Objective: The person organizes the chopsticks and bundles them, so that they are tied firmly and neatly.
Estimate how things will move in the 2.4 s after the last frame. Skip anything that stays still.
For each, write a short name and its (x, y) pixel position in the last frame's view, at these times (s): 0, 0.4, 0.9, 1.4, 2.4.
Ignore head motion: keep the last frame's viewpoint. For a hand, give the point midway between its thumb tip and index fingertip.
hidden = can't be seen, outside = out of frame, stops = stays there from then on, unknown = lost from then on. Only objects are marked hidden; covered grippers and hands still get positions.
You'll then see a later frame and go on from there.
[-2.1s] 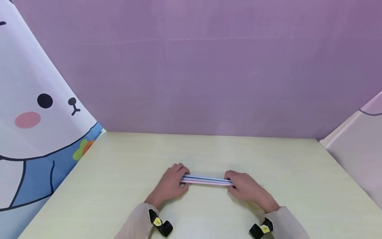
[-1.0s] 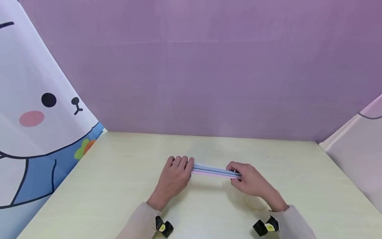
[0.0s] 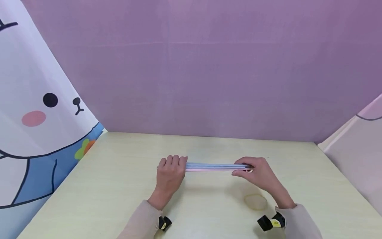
right hand: (233, 172) (231, 165) (235, 161) (230, 171) (236, 168)

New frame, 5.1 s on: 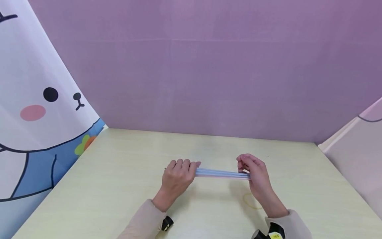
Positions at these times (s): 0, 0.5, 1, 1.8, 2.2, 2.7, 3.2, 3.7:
bunch of blue and pink chopsticks: (209, 173) (208, 175) (208, 176) (207, 172) (204, 170) stops
left hand: (191, 167) (191, 167) (189, 167) (186, 159) (184, 157) stops
right hand: (238, 158) (238, 161) (232, 164) (246, 163) (255, 172) (257, 187) (252, 207) (254, 214)

